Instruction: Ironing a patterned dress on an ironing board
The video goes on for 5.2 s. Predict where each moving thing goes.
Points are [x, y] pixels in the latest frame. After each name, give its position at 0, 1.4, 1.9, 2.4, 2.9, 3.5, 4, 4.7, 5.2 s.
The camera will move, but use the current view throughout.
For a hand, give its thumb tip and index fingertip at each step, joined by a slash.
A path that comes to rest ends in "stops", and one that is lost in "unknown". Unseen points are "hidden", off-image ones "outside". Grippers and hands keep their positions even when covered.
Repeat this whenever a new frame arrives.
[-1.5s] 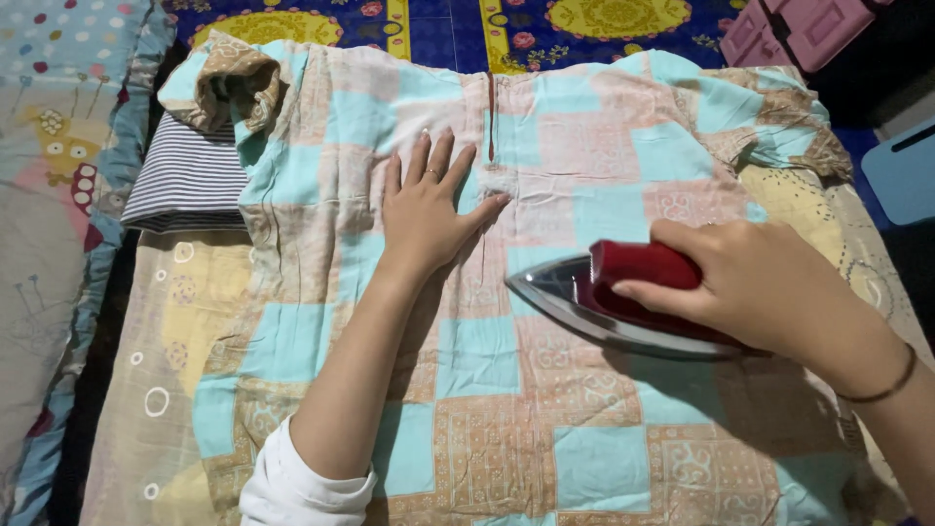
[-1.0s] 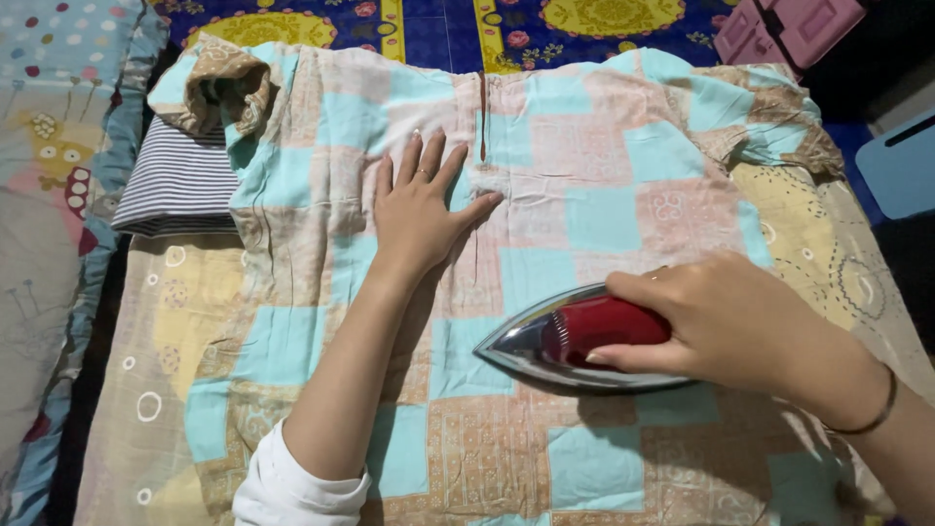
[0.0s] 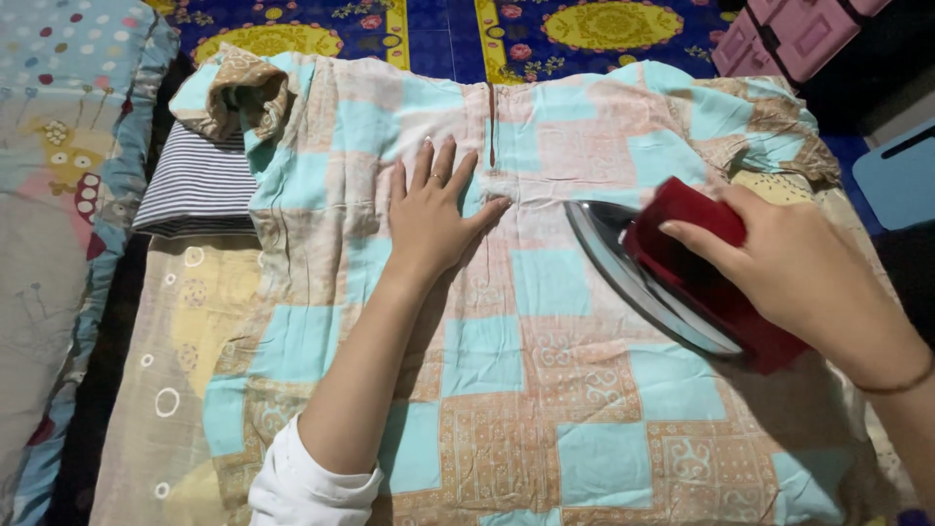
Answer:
red clothes iron: [690, 278] [642, 158] [586, 145] [628, 183] [606, 180] [625, 217] [671, 198] [629, 151] [661, 158]
left hand: [506, 200]/[474, 150] [529, 212]/[513, 164] [528, 211]/[509, 162] [517, 205]/[506, 162] [504, 201]/[497, 156] stops
right hand: [670, 228]/[711, 193] [628, 82]/[639, 48] [566, 74]/[577, 34] [607, 114]/[611, 71] [582, 108]/[597, 76] [603, 160]/[628, 148] [660, 127]/[714, 137] [618, 73]/[667, 80] [641, 93]/[701, 88]

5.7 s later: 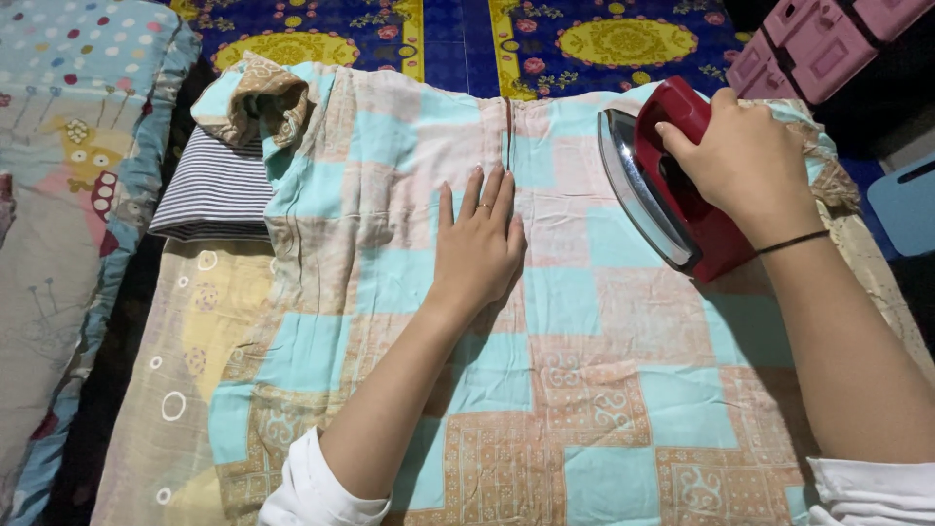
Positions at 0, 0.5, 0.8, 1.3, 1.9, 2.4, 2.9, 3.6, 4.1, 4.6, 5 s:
red clothes iron: [675, 187] [672, 193] [653, 216] [626, 188] [616, 256] [675, 227] [619, 255] [662, 267] [644, 219] [640, 242] [624, 193]
right hand: [660, 125]/[720, 118] [655, 140]/[713, 124] [633, 164]/[676, 148] [605, 129]/[649, 124] [593, 206]/[644, 200] [653, 168]/[697, 139] [597, 211]/[648, 201] [635, 222]/[685, 217] [629, 163]/[675, 135] [616, 190]/[660, 177] [604, 131]/[650, 127]

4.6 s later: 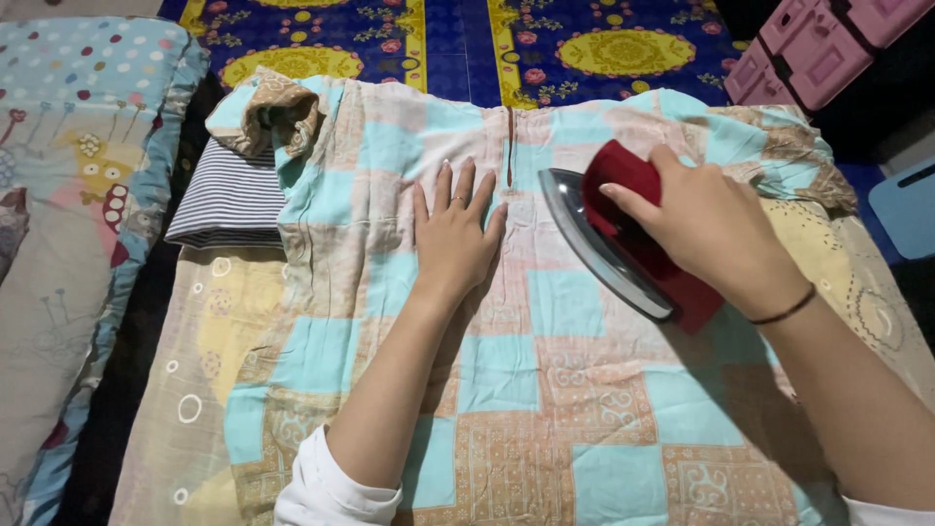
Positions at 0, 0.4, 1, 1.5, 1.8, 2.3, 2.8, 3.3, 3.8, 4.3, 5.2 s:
red clothes iron: [633, 240] [617, 193] [607, 246] [641, 227] [636, 267] [635, 259] [591, 284] [625, 293] [609, 277] [673, 304] [719, 297]
left hand: [504, 208]/[493, 173] [502, 208]/[491, 174] [503, 207]/[490, 173] [498, 209]/[490, 176] [496, 207]/[489, 176] [481, 200]/[472, 170] [473, 198]/[472, 172] [472, 197]/[471, 173] [469, 197]/[471, 171] [471, 199]/[467, 171] [554, 247]/[538, 202]
right hand: [607, 189]/[651, 177] [596, 133]/[641, 128] [582, 193]/[630, 187] [620, 176]/[661, 167] [613, 234]/[650, 217] [616, 231]/[655, 203] [569, 261]/[602, 225] [610, 278]/[641, 246] [591, 255]/[627, 219] [655, 265]/[698, 254] [702, 245]/[753, 243]

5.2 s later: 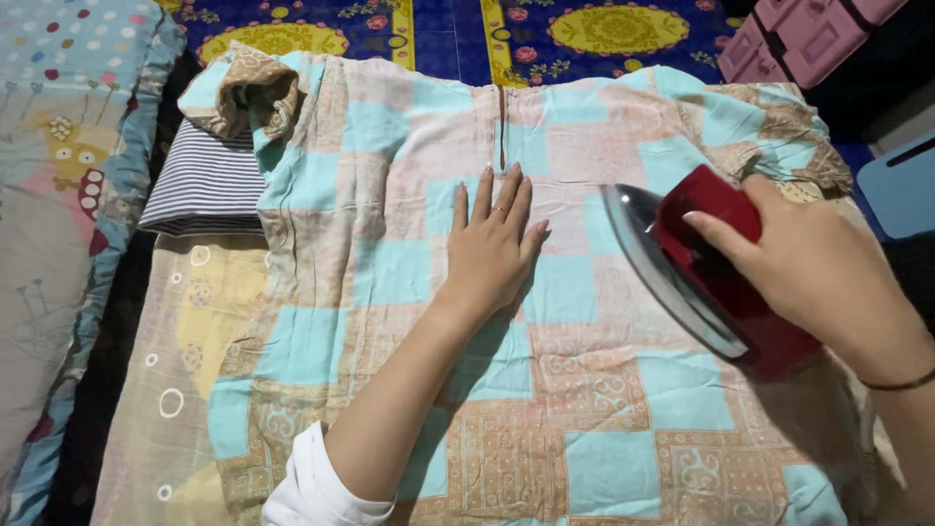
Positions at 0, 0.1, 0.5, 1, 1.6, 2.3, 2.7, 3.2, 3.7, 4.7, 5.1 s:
red clothes iron: [710, 272] [691, 278] [689, 228] [722, 273] [719, 244] [642, 302] [681, 311] [618, 327] [614, 302] [601, 307] [630, 323]
left hand: [544, 225]/[528, 179] [543, 224]/[528, 179] [546, 223]/[528, 172] [543, 223]/[529, 175] [527, 213]/[506, 162] [503, 202]/[479, 155] [499, 206]/[479, 157] [496, 204]/[476, 156] [510, 221]/[477, 156] [504, 236]/[481, 160] [501, 223]/[481, 160]
right hand: [694, 219]/[745, 217] [675, 223]/[721, 192] [682, 174]/[741, 164] [707, 215]/[762, 213] [710, 187]/[752, 155] [640, 301]/[665, 262] [684, 308]/[707, 262] [615, 334]/[631, 296] [608, 305]/[627, 264] [595, 310]/[615, 271] [635, 334]/[650, 297]

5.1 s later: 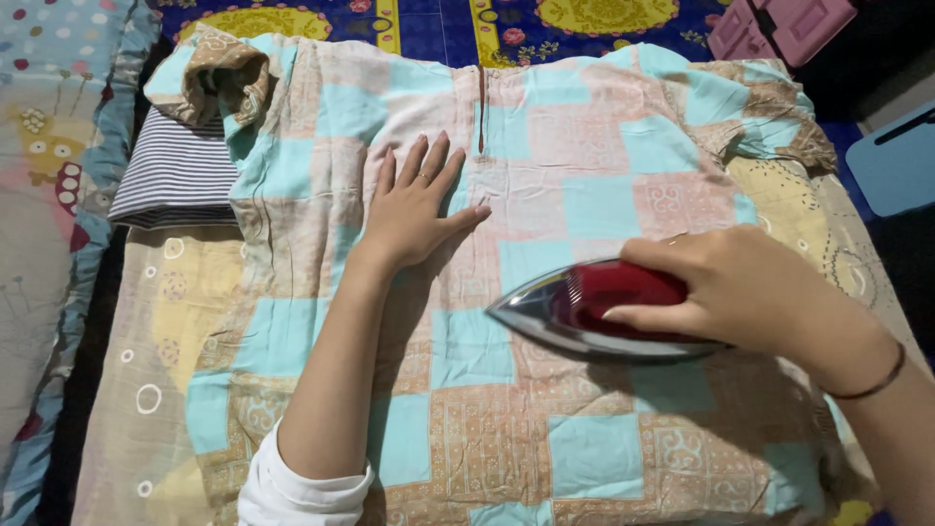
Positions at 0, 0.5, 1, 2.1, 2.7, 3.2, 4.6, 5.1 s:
red clothes iron: [614, 310] [587, 301] [664, 292] [645, 167] [598, 121] [561, 140] [598, 187] [569, 190]
left hand: [484, 211]/[463, 149] [482, 204]/[463, 147] [481, 202]/[463, 148] [483, 184]/[460, 139] stops
right hand: [618, 320]/[633, 283] [584, 308]/[602, 272] [669, 290]/[682, 248] [621, 98]/[667, 112] [583, 44]/[619, 46] [538, 66]/[572, 74] [577, 119]/[622, 108] [557, 116]/[595, 119]

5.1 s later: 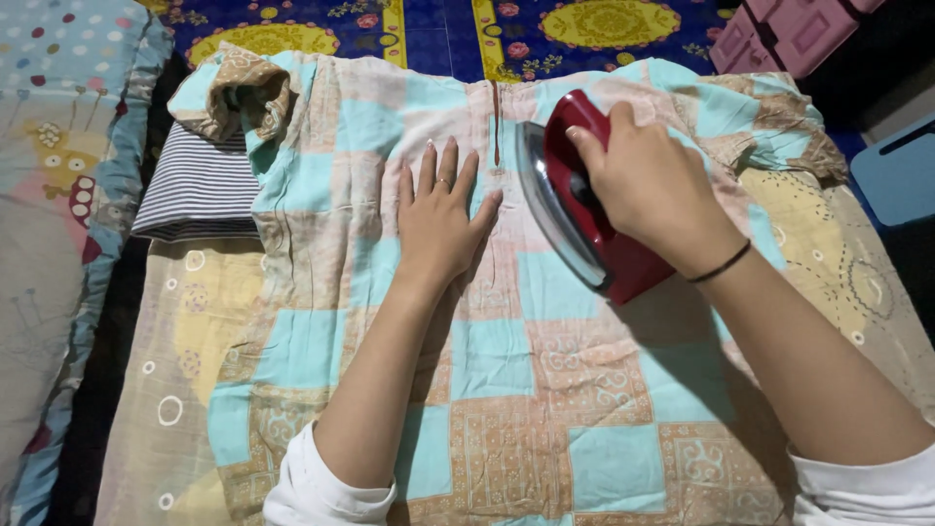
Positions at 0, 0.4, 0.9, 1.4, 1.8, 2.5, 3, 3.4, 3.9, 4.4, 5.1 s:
red clothes iron: [587, 202] [656, 199] [606, 181] [671, 191] [634, 182] [665, 201] [649, 173] stops
right hand: [576, 130]/[612, 132] [649, 123]/[683, 120] [595, 107]/[634, 111] [661, 116]/[703, 123] [624, 109]/[667, 122] [636, 136]/[685, 125] [632, 104]/[676, 101] [633, 105]/[680, 97] [634, 105]/[683, 100] stops

